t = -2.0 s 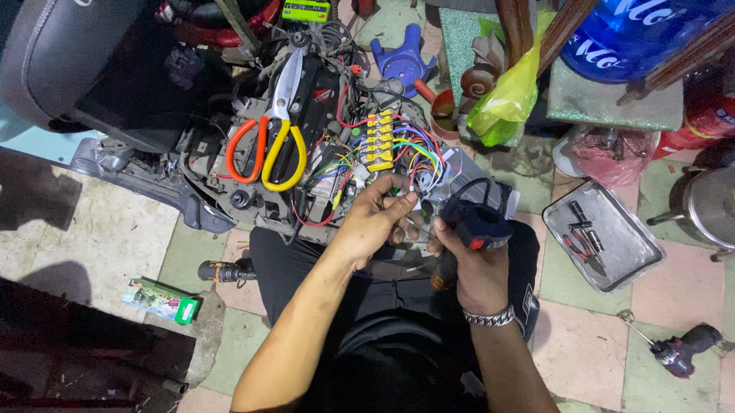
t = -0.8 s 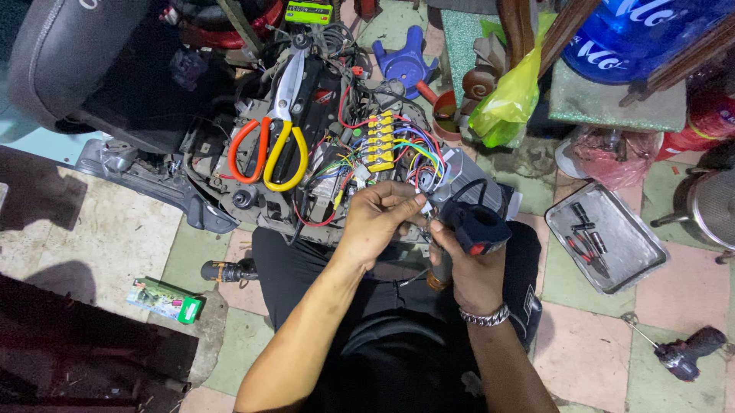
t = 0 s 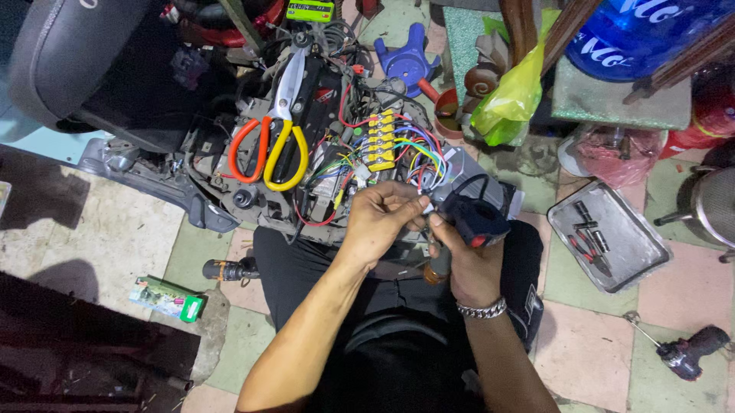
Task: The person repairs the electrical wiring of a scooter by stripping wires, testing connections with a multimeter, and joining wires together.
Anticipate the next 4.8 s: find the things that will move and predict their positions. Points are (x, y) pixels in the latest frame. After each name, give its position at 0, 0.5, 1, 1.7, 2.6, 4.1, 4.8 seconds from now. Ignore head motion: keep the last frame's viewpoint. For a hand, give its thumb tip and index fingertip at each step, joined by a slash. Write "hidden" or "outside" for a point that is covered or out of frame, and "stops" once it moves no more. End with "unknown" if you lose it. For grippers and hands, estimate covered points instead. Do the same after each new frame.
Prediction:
black throttle grip with red button and orange ends: (471, 225) (468, 227) (467, 220) (466, 246) (450, 243) (479, 238) (467, 231)
left hand: (425, 200)/(424, 199) (399, 223)/(405, 215) (407, 226)/(406, 215) (418, 195)/(419, 195) (423, 198)/(424, 201) (421, 194)/(420, 193) (417, 196)/(415, 197)
right hand: (433, 219)/(443, 216) (431, 223)/(441, 214) (430, 219)/(440, 208) (435, 239)/(446, 224) (426, 243)/(452, 221) (445, 224)/(462, 220) (437, 221)/(450, 216)

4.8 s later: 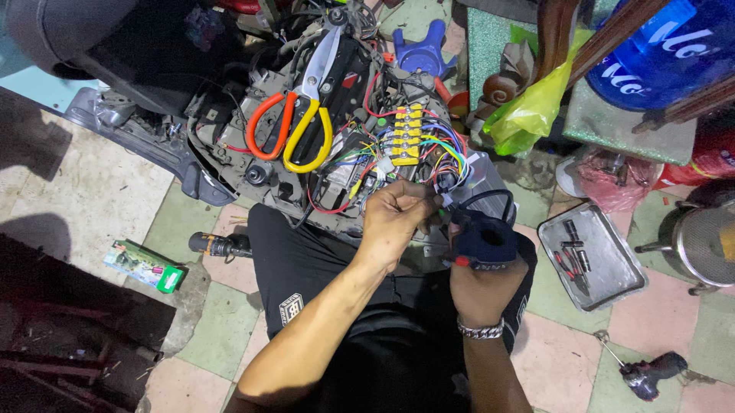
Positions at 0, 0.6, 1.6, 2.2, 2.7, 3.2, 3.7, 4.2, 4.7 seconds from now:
black throttle grip with red button and orange ends: (482, 243) (495, 234) (472, 263) (475, 272) (485, 240) (480, 231) (476, 230) (474, 228) (477, 253)
white wire connector: (444, 198) (446, 199) (432, 190) (432, 190) (430, 186) (432, 193) (434, 197) (434, 203) (427, 202)
left hand: (437, 201)/(434, 201) (439, 202)/(436, 201) (419, 253)/(409, 248) (435, 230)/(433, 230) (431, 186)/(428, 181) (429, 189)/(430, 189) (433, 194)/(430, 191) (432, 201)/(431, 199) (423, 229)/(423, 221)
right hand: (454, 228)/(468, 226) (453, 219)/(478, 214) (441, 256)/(457, 237) (446, 261)/(461, 246) (450, 229)/(455, 231) (445, 222)/(451, 227) (440, 220)/(447, 219) (439, 220)/(449, 218) (441, 259)/(453, 248)

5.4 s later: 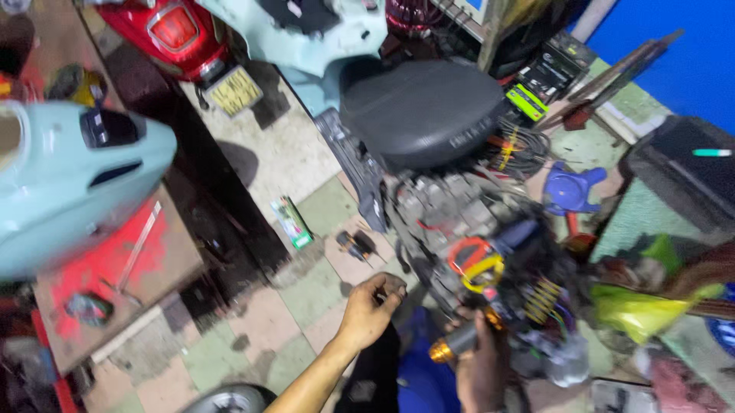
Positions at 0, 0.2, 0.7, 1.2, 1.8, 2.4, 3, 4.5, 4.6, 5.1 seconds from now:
black throttle grip with red button and orange ends: (465, 336) (441, 295) (425, 258) hidden hidden (455, 253) (455, 256) outside outside outside
light blue handlebar cover with speedometer: (301, 25) (301, 25) (301, 25) (301, 25) (280, 47) outside outside hidden hidden hidden
left hand: (399, 294)/(401, 288) (362, 208)/(359, 210) (374, 96)/(362, 73) (384, 76)/(370, 62) (304, 62)/(311, 66) outside outside outside outside outside
right hand: (481, 314)/(471, 303) (466, 285)/(462, 276) (442, 236)/(444, 233) (443, 213)/(443, 212) (415, 219)/(416, 217) (420, 233)/(421, 228) (436, 246)/(437, 240) outside outside outside

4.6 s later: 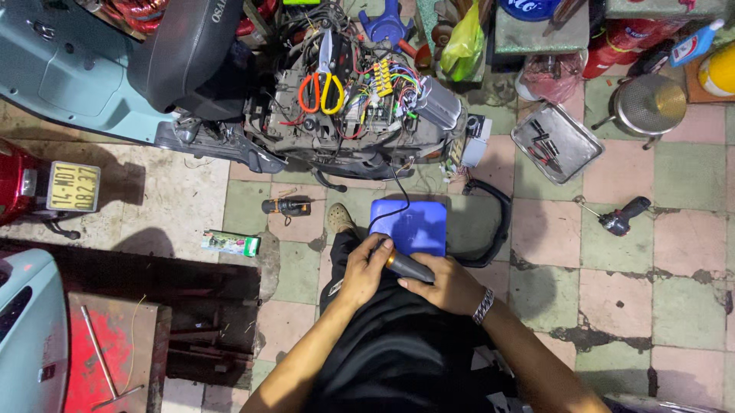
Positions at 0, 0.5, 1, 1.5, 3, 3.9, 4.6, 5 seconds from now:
black throttle grip with red button and orange ends: (402, 264) (408, 268) (407, 269) (407, 268) (409, 254) (390, 232) (432, 273) (431, 258)
left hand: (389, 242)/(391, 245) (395, 246)/(397, 247) (394, 247)/(395, 249) (395, 245)/(398, 249) (395, 230)/(399, 237) (384, 210)/(383, 216) (428, 272)/(430, 246) (419, 248)/(419, 235)
right hand: (402, 286)/(404, 265) (410, 287)/(416, 258) (408, 288)/(412, 260) (408, 287)/(413, 256) (409, 271)/(415, 244) (385, 253)/(403, 229) (417, 206)/(437, 200) (424, 239)/(419, 239)

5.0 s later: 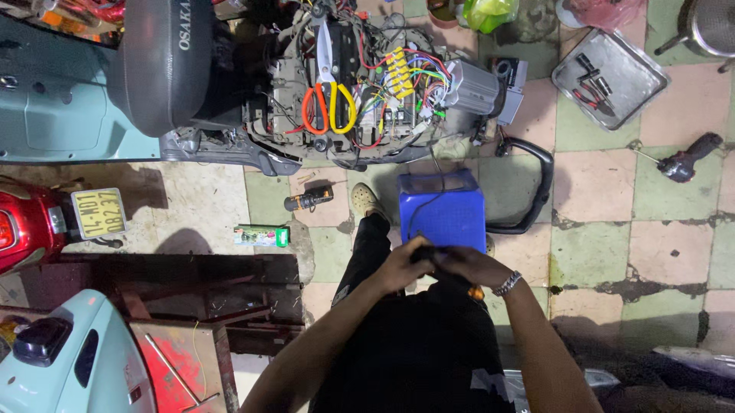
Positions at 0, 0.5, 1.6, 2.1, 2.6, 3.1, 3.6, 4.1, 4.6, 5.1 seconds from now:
black throttle grip with red button and orange ends: (448, 273) (448, 248) (458, 258) stops
green digital multimeter: hidden hidden hidden hidden outside outside outside outside (347, 253) (500, 224)
red and black multimeter test probes: hidden hidden hidden hidden hidden outside outside outside outside (153, 398)
left hand: (434, 269)/(434, 251) (411, 260)/(408, 254) (357, 274)/(357, 263) (247, 274)/(251, 266) (176, 359)/(181, 351) outside outside outside (164, 412)/outside (203, 376)/(202, 386)
right hand: (440, 257)/(434, 251) (447, 257)/(442, 245) (375, 268)/(379, 249) (243, 285)/(257, 263) (190, 345)/(198, 327) outside outside outside (287, 307)/(288, 298) (480, 255)/(484, 236)

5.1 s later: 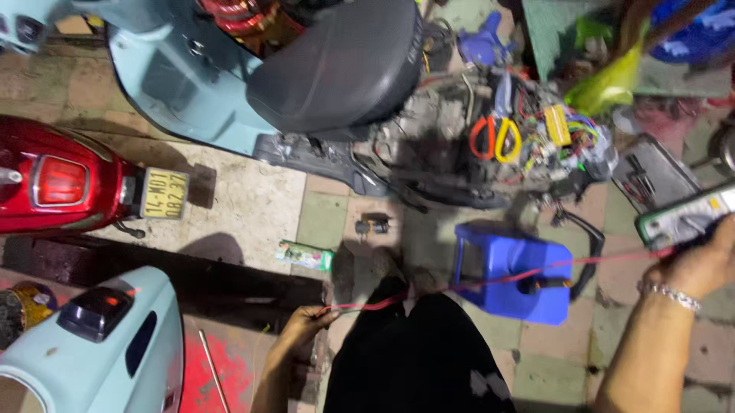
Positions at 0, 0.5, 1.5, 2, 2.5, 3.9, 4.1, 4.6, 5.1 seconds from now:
light blue handlebar cover with speedometer: (40, 21) (40, 21) hidden hidden hidden hidden (193, 103) (217, 108) (183, 79)
green digital multimeter: (689, 218) (471, 210) (417, 176) (413, 159) (411, 150) (405, 153) hidden hidden hidden
red and black multimeter test probes: (327, 311) (358, 224) (408, 130) (384, 145) (373, 177) (349, 132) (352, 117) (282, 55) outside
left hand: (335, 315)/(330, 325) (369, 234)/(365, 235) (417, 173)/(414, 161) (392, 178)/(383, 181) (376, 209)/(373, 205) unknown
right hand: outside/(725, 208) (482, 209)/(480, 200) (437, 164)/(427, 159) (426, 144)/(425, 141) (421, 155)/(416, 144) (383, 174)/(377, 175) (385, 167)/(379, 162) (340, 122)/(345, 127) (242, 29)/(257, 35)

